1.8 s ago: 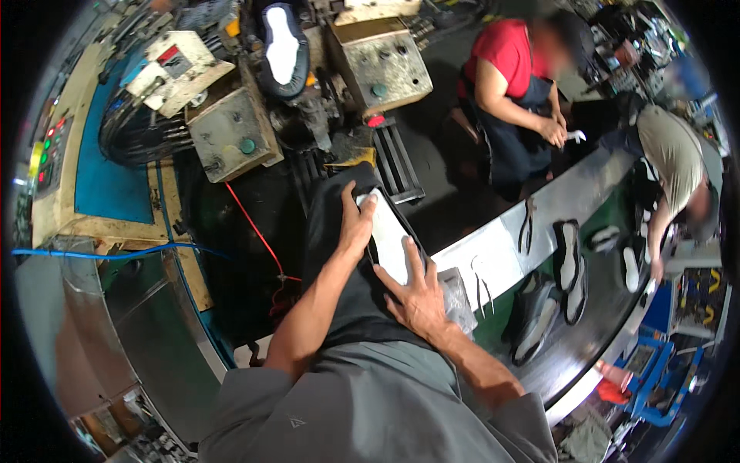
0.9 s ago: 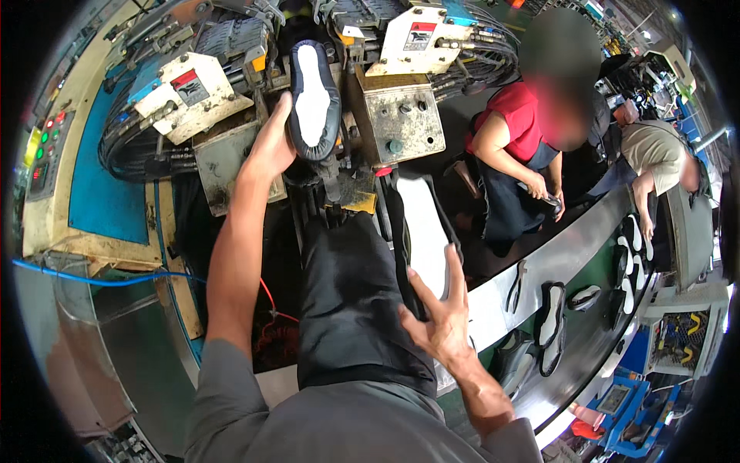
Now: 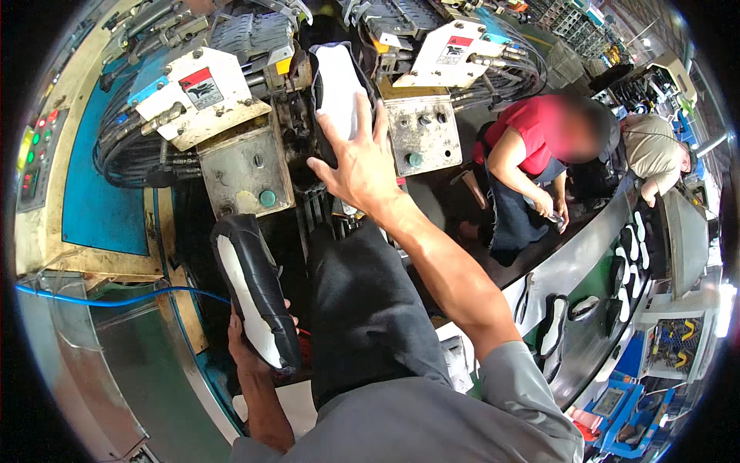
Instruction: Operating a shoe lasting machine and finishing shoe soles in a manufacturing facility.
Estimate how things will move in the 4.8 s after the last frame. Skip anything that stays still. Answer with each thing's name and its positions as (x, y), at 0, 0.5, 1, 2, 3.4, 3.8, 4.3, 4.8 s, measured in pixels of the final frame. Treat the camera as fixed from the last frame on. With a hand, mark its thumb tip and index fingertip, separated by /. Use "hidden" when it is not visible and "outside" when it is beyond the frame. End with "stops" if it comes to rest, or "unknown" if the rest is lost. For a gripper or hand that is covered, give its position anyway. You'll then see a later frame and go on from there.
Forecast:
black shoe with white insole: (254, 294) (298, 275) (323, 239) (219, 356) (156, 350) stops
black shoe with white insole: (343, 102) (335, 66) (328, 25) (333, 42) stops
black shoe with white insole: hidden hidden hidden hidden (509, 372) (447, 335) (410, 346) (410, 347)
left hand: (229, 313)/(262, 285) (270, 293)/(288, 270) (288, 264)/(308, 251) (223, 350)/(201, 340) (487, 317)/(483, 313) (456, 285)/(457, 273) (394, 302)/(398, 284) (402, 302)/(405, 289)
right hand: (320, 160)/(326, 113) (310, 118)/(316, 74) (298, 73)/(311, 39) (354, 283)/(348, 273) (484, 397)/(496, 388) (435, 359)/(446, 335) (406, 369)/(423, 332) (410, 367)/(421, 332)

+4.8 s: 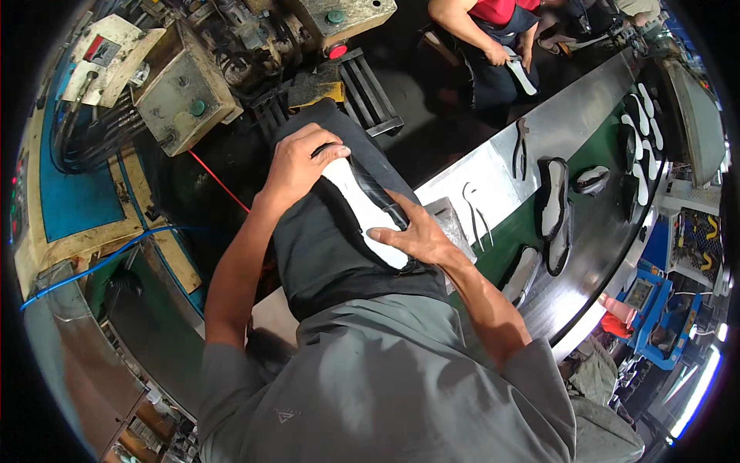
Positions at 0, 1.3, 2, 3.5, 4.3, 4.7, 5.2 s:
black shoe with white insole: outside outside outside (178, 87) (182, 250) (159, 261) (137, 273)
black shoe with white insole: (365, 208) (371, 180) (374, 73) outside outside stops
black shoe with white insole: (521, 275) (521, 275) hidden hidden hidden hidden (498, 296)
left hand: (340, 154)/(341, 139) (331, 126)/(331, 122) (196, 14)/(215, 10) (194, 150)/(200, 131) (190, 257)/(185, 259) (155, 275)/(148, 271) (278, 155)/(279, 143)
right hand: (372, 235)/(387, 194) (379, 239)/(369, 192) (386, 165)/(377, 115) (192, 2)/outside (288, 37)/(263, 16) (471, 155)/(472, 137) (483, 316)/(502, 313)

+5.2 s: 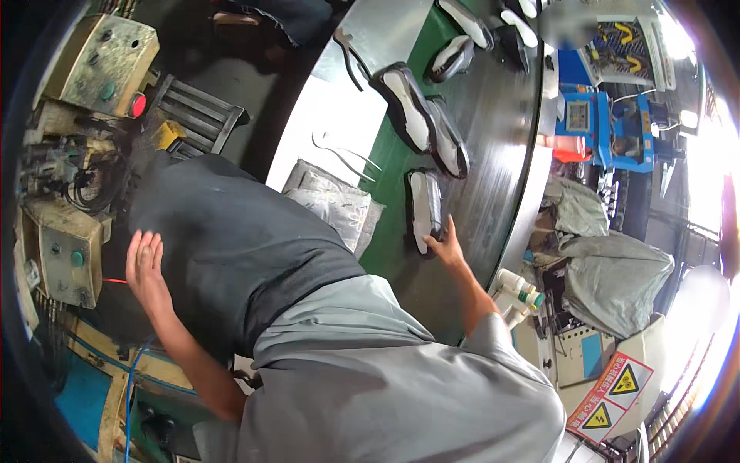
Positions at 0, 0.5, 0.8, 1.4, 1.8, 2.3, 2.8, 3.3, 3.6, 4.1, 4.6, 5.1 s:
black shoe with white insole: (150, 407) (148, 426) (148, 426) (148, 426) (148, 426) (148, 426) hidden hidden hidden hidden hidden hidden
black shoe with white insole: (424, 208) (341, 147) (206, 204) (194, 266) (190, 274) (129, 254) (164, 214) (177, 205) (180, 202) (176, 186) hidden hidden
left hand: (144, 245)/(141, 231) (318, 162)/(289, 125) (183, 217)/(180, 204) (140, 234)/(142, 226) (148, 250)/(137, 235) (153, 295)/(116, 276) (181, 222)/(167, 198) (149, 186)/(134, 179) (144, 184)/(142, 171) (103, 204)/(105, 192) unknown
right hand: (425, 232)/(444, 216) (361, 166)/(355, 150) (236, 180)/(233, 187) (167, 219)/(169, 197) (221, 273)/(198, 217) (233, 224)/(138, 210) (191, 223)/(184, 168) (240, 243)/(194, 228) (241, 244)/(203, 235) (233, 239)/(196, 222) (65, 204)/(30, 196) unknown

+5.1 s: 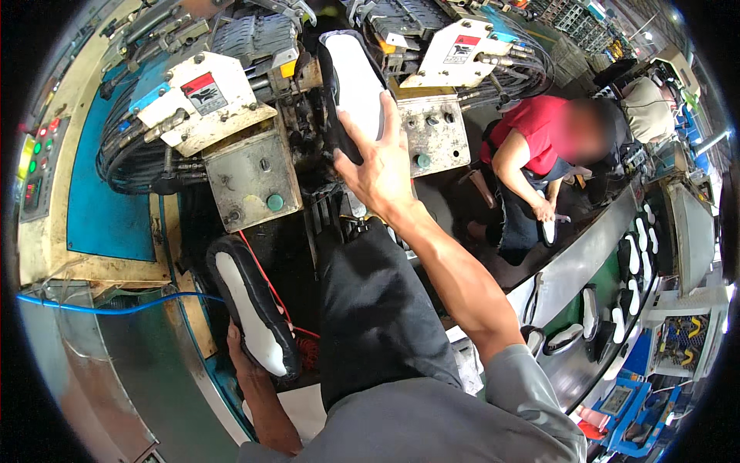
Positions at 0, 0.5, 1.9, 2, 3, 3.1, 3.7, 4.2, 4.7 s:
black shoe with white insole: (252, 308) (281, 331) (338, 259) (344, 262) (133, 331) stops
black shoe with white insole: (354, 98) (346, 105) (333, 64) stops
black shoe with white insole: (535, 398) (535, 398) (535, 398) (535, 398) (535, 398) (535, 398) (564, 398) (500, 337) (434, 372)
left hand: (227, 327)/(259, 296) (260, 352)/(268, 306) (319, 287)/(314, 239) (322, 292)/(316, 243) (226, 279)/(226, 265) (293, 270)/(295, 256) (451, 310)/(450, 297) (488, 332)/(478, 300) (408, 344)/(397, 303)
right hand: (342, 159)/(338, 114) (327, 169)/(329, 122) (336, 142)/(341, 113) (344, 162)/(339, 145) (513, 346)/(513, 340) (518, 384)/(520, 383) (516, 399)/(517, 399) (487, 335)/(484, 321) (448, 350)/(447, 355)

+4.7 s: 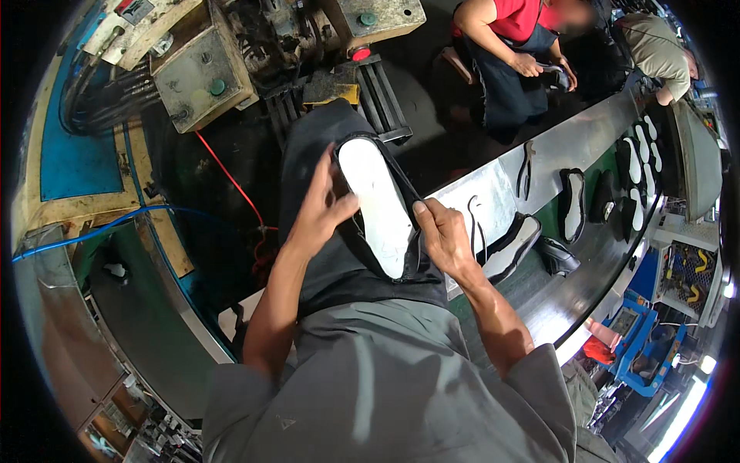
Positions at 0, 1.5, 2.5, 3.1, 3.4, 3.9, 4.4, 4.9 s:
black shoe with white insole: outside outside outside outside outside outside (150, 72) (177, 174)
black shoe with white insole: (377, 208) (389, 208) (393, 178) (385, 180) (378, 182) (402, 64) outside outside
left hand: (358, 193)/(344, 150) (384, 223)/(365, 190) (365, 132)/(370, 122) (354, 139)/(357, 128) (344, 132)/(353, 126) outside (144, 144)/(193, 104) (172, 211)/(212, 181)
right hand: (417, 207)/(419, 217) (411, 234)/(418, 209) (393, 255)/(385, 217) (389, 258)/(377, 225) (388, 255)/(372, 222) (400, 162)/(402, 112) (270, 6)/outside (248, 18)/outside

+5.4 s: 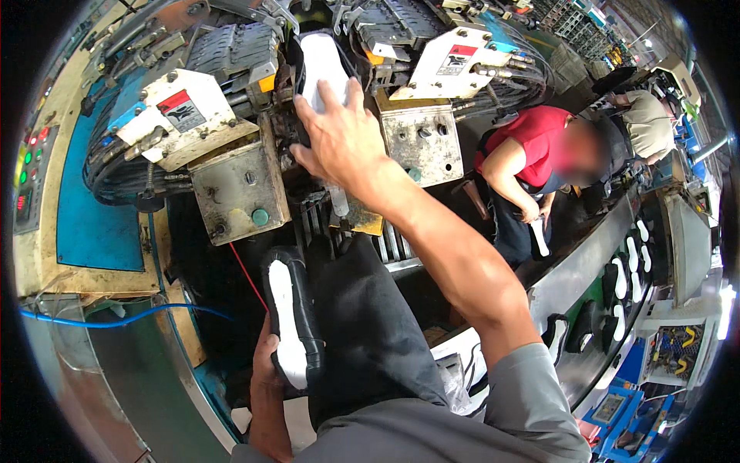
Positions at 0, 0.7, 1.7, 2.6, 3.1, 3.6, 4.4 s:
black shoe with white insole: (291, 318) (303, 292) (161, 351) (123, 321) stops
black shoe with white insole: (325, 75) (312, 30) (319, 62) stops
black shoe with white insole: hidden hidden hidden (465, 386) (473, 370) (413, 374) (417, 349)
left hand: (273, 335)/(288, 306) (288, 306)/(290, 276) (180, 366)/(161, 361) (399, 320)/(398, 301) (494, 333)/(503, 316) (403, 325)/(412, 315) (403, 299)/(404, 290)
right hand: (300, 148)/(304, 97) (275, 91)/(291, 52) (384, 315)/(377, 307) (457, 399)/(474, 398) (471, 381)/(485, 358) (403, 342)/(418, 316) (409, 397)/(407, 374)

